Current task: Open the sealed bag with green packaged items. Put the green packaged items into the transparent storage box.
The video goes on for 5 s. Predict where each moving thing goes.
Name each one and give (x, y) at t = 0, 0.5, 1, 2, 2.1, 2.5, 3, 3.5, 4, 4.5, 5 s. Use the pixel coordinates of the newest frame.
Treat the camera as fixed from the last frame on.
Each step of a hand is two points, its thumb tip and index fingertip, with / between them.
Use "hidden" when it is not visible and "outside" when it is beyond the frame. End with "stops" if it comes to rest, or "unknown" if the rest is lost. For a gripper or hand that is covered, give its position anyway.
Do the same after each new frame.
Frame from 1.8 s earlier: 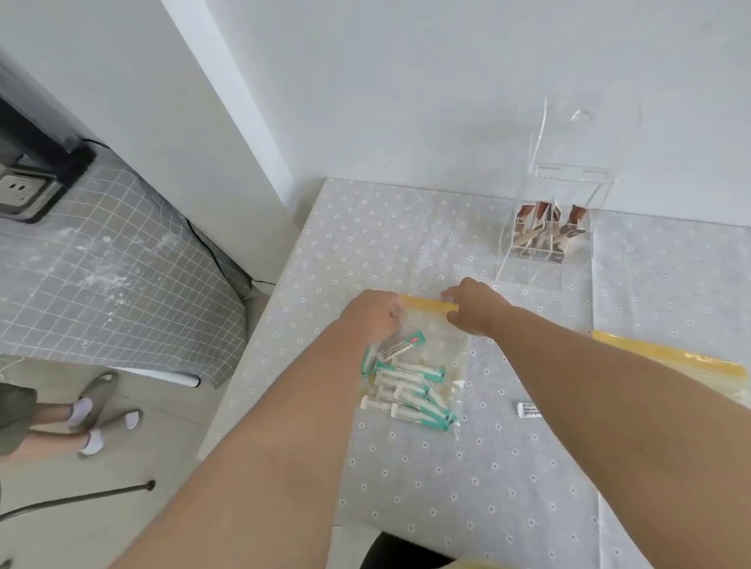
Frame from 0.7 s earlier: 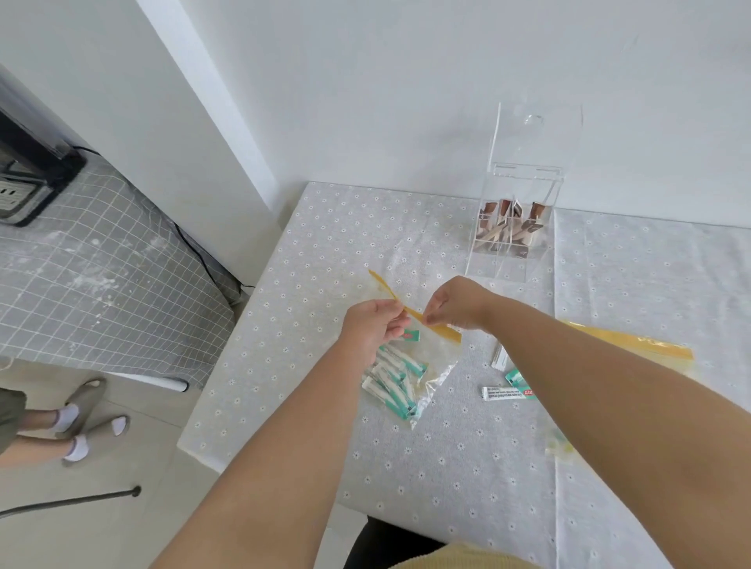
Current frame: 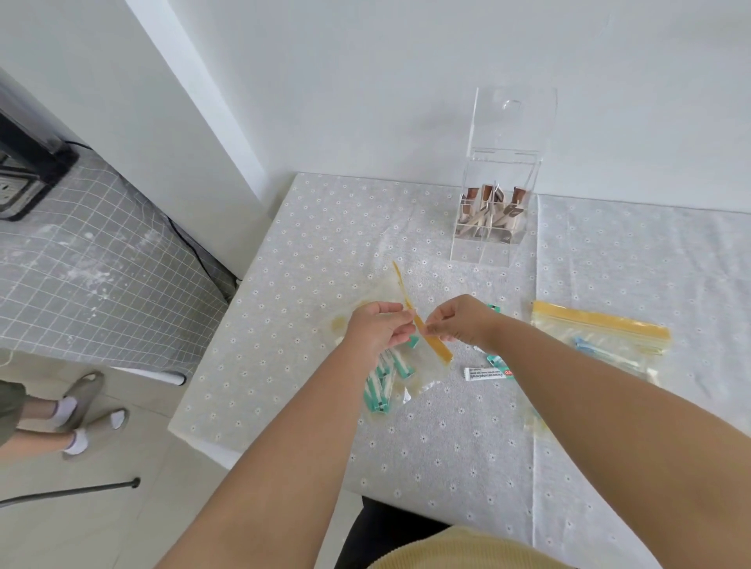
yellow-zip clear bag for green sachets: (393, 355) (399, 359) (400, 357) (392, 349) (393, 348) (392, 342) (390, 335) (378, 333) stops
left hand: (414, 315)/(403, 311) (419, 320)/(407, 314) (408, 332)/(410, 329) (408, 313)/(405, 326) (404, 311)/(401, 323) (387, 310)/(394, 312) (346, 309)/(339, 326) (358, 321)/(353, 335) (352, 328)/(344, 334) (355, 328)/(354, 331) (362, 324)/(361, 332)
right hand: (422, 334)/(429, 335) (423, 342)/(431, 344) (426, 339)/(434, 343) (425, 308)/(425, 318) (423, 305)/(423, 315) (424, 297)/(423, 302) (464, 309)/(466, 316) (404, 326)/(394, 322) (390, 334)/(372, 310) (368, 328)/(383, 312) (391, 333)/(395, 330)

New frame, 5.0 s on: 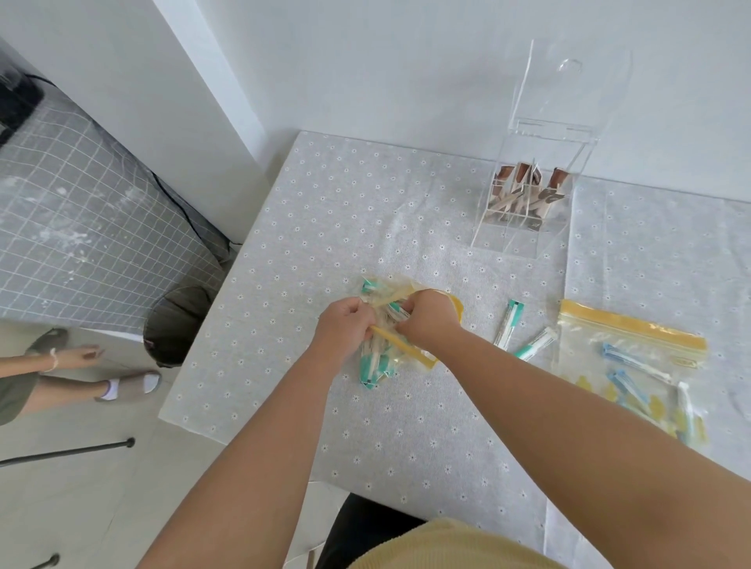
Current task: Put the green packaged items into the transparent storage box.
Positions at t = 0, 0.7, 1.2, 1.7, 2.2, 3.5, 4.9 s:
yellow-zip clear bag for green sachets: (390, 331) (395, 331) (411, 320) (420, 316) (417, 310) (405, 319) (410, 327)
bunch of green-and-white sachets: (397, 310) (415, 310) (464, 279) (543, 184) (513, 214) stops
left hand: (373, 318)/(371, 327) (378, 313)/(376, 321) (390, 298)/(385, 310) (404, 289)/(401, 298) (401, 287)/(396, 299) (386, 291)/(388, 281) (398, 297)/(403, 290)
right hand: (403, 326)/(407, 323) (407, 316)/(410, 311) (449, 278)/(452, 273) (529, 193)/(528, 193) (452, 251)/(452, 233) (410, 298)/(409, 296) (435, 353)/(413, 316)

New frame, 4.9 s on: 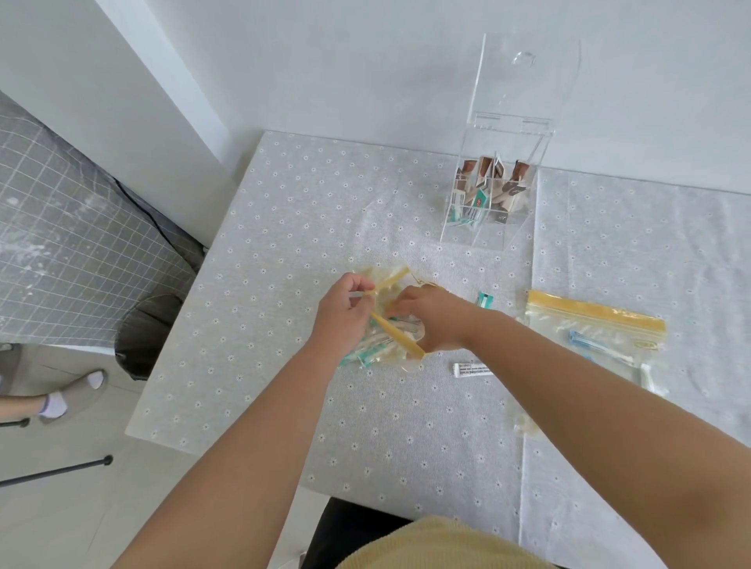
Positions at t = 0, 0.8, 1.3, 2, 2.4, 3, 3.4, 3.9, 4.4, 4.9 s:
yellow-zip clear bag for green sachets: (381, 325) (386, 325) (386, 323) (397, 307) (395, 305) (390, 304) (390, 305) (386, 312) (381, 315) (380, 319)
bunch of green-and-white sachets: hidden (400, 321) (421, 310) (498, 173) (472, 198) (474, 185) (468, 202) (465, 215) stops
bunch of green-and-white sachets: hidden hidden (362, 352) (367, 336) (366, 337) (367, 337) (366, 339) (369, 337) (368, 340) (362, 337)
left hand: (367, 296)/(372, 289) (370, 297)/(374, 291) (367, 292)/(370, 288) (371, 278)/(376, 274) (369, 278)/(374, 273) (368, 280)/(372, 274) (368, 282)/(371, 277) (366, 277)/(372, 276) (359, 283)/(365, 283) (354, 294)/(362, 289)
right hand: (407, 350)/(385, 314) (392, 342)/(383, 321) (425, 318)/(414, 302) (513, 177)/(506, 159) (482, 205)/(468, 192) (475, 184)/(466, 185) (469, 190)/(462, 181) (404, 306)/(391, 303) (385, 331)/(372, 300) (373, 335)/(380, 322)

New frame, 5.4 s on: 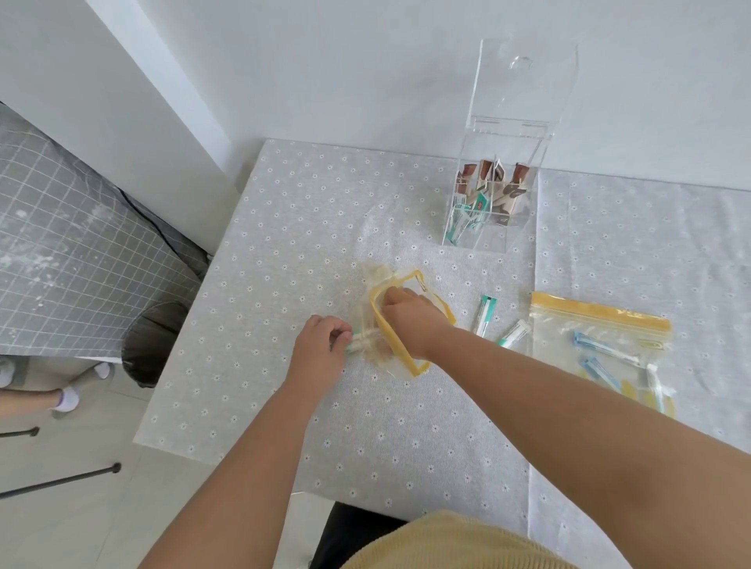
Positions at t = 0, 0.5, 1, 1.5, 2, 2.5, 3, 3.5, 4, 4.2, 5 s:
yellow-zip clear bag for green sachets: (383, 324) (398, 322) (407, 318) (393, 303) (381, 291) (384, 286) (396, 284) (409, 322) (400, 326) (382, 319) (373, 325)
bunch of green-and-white sachets: (366, 340) (376, 330) (382, 325) (413, 304) (491, 212) (484, 189) (469, 221) stops
left hand: (345, 333)/(351, 331) (353, 319)/(358, 324) (356, 315)/(361, 318) (331, 311)/(336, 311) (316, 308)/(320, 307) (322, 306)/(324, 307) (334, 301)/(337, 305) (332, 281)/(344, 300) (318, 295)/(325, 307) (300, 309)/(303, 313) (330, 349)/(317, 325)
right hand: (389, 330)/(383, 324) (384, 334)/(397, 331) (376, 322)/(381, 312) (424, 305)/(425, 295) (506, 217)/(512, 204) (511, 173)/(485, 175) (476, 182)/(471, 182) (425, 285)/(432, 295) (444, 268)/(447, 277) (430, 270)/(443, 254) (413, 398)/(393, 314)

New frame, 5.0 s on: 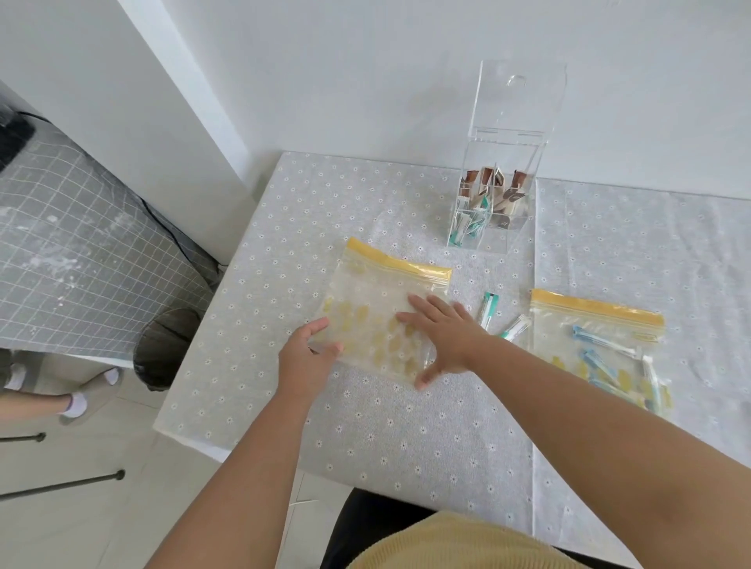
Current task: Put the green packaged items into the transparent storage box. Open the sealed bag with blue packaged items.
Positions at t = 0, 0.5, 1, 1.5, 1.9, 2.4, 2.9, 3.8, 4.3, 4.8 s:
yellow-zip clear bag for blue sachets: (601, 360) (601, 360) (601, 360) (601, 360) (627, 376) (717, 393) outside (492, 308) (471, 288) (431, 306)
left hand: (340, 343)/(328, 321) (377, 315)/(391, 284) (386, 302)/(384, 271) (461, 298)/(468, 268) (534, 343)/(546, 328) (639, 334)/(636, 346) (647, 220)/(627, 236) (426, 246)/(431, 261) (403, 253)/(411, 271) (357, 265)/(342, 285)
right hand: (420, 389)/(399, 310) (410, 319)/(406, 284) (410, 302)/(408, 272) (532, 297)/(528, 264) (607, 332)/(611, 305) (661, 340)/(665, 347) (622, 266)/(643, 261) (443, 252)/(466, 255) (440, 240)/(480, 242) (468, 223)/(487, 230)

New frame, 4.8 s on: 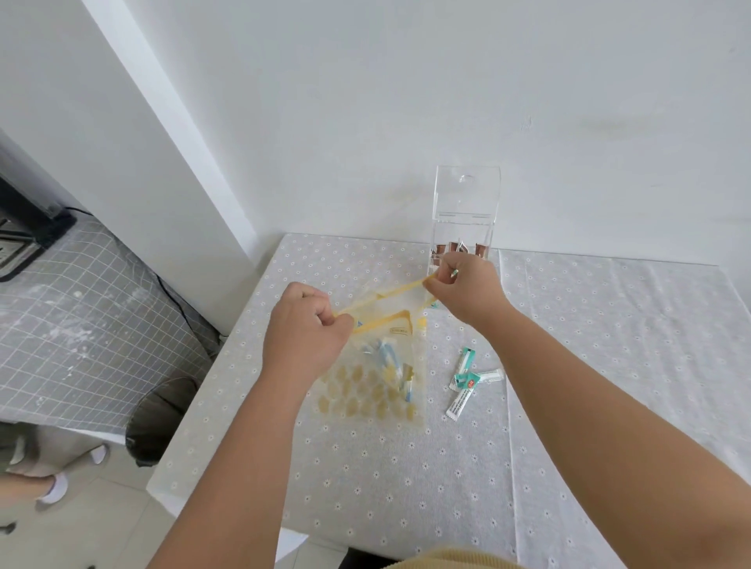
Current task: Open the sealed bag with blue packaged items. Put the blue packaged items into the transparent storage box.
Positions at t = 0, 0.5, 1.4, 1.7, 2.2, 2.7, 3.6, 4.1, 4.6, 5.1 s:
yellow-zip clear bag for blue sachets: (385, 338) (382, 361) (384, 354) (381, 358) (380, 367) (382, 376) (394, 371) (407, 369) (415, 364) (414, 363)
bunch of blue-and-white sachets: hidden hidden hidden hidden (379, 364) (376, 365) (391, 356) (434, 310) (491, 253) (486, 250)
left hand: (341, 319)/(328, 335) (331, 328)/(364, 334) (353, 342)/(374, 309) (351, 349)/(371, 317) (359, 354)/(373, 329) (369, 372)/(371, 332) (366, 345)/(382, 335) (368, 344)/(381, 336) (383, 338)/(392, 323) (382, 337)/(390, 321)
right hand: (431, 285)/(445, 289) (433, 337)/(450, 331) (376, 352)/(384, 355) (378, 359)/(388, 362) (376, 371)/(379, 369) (378, 378)/(373, 365) (382, 363)/(383, 364) (422, 316)/(429, 316) (483, 249)/(490, 253) (477, 247)/(486, 249)

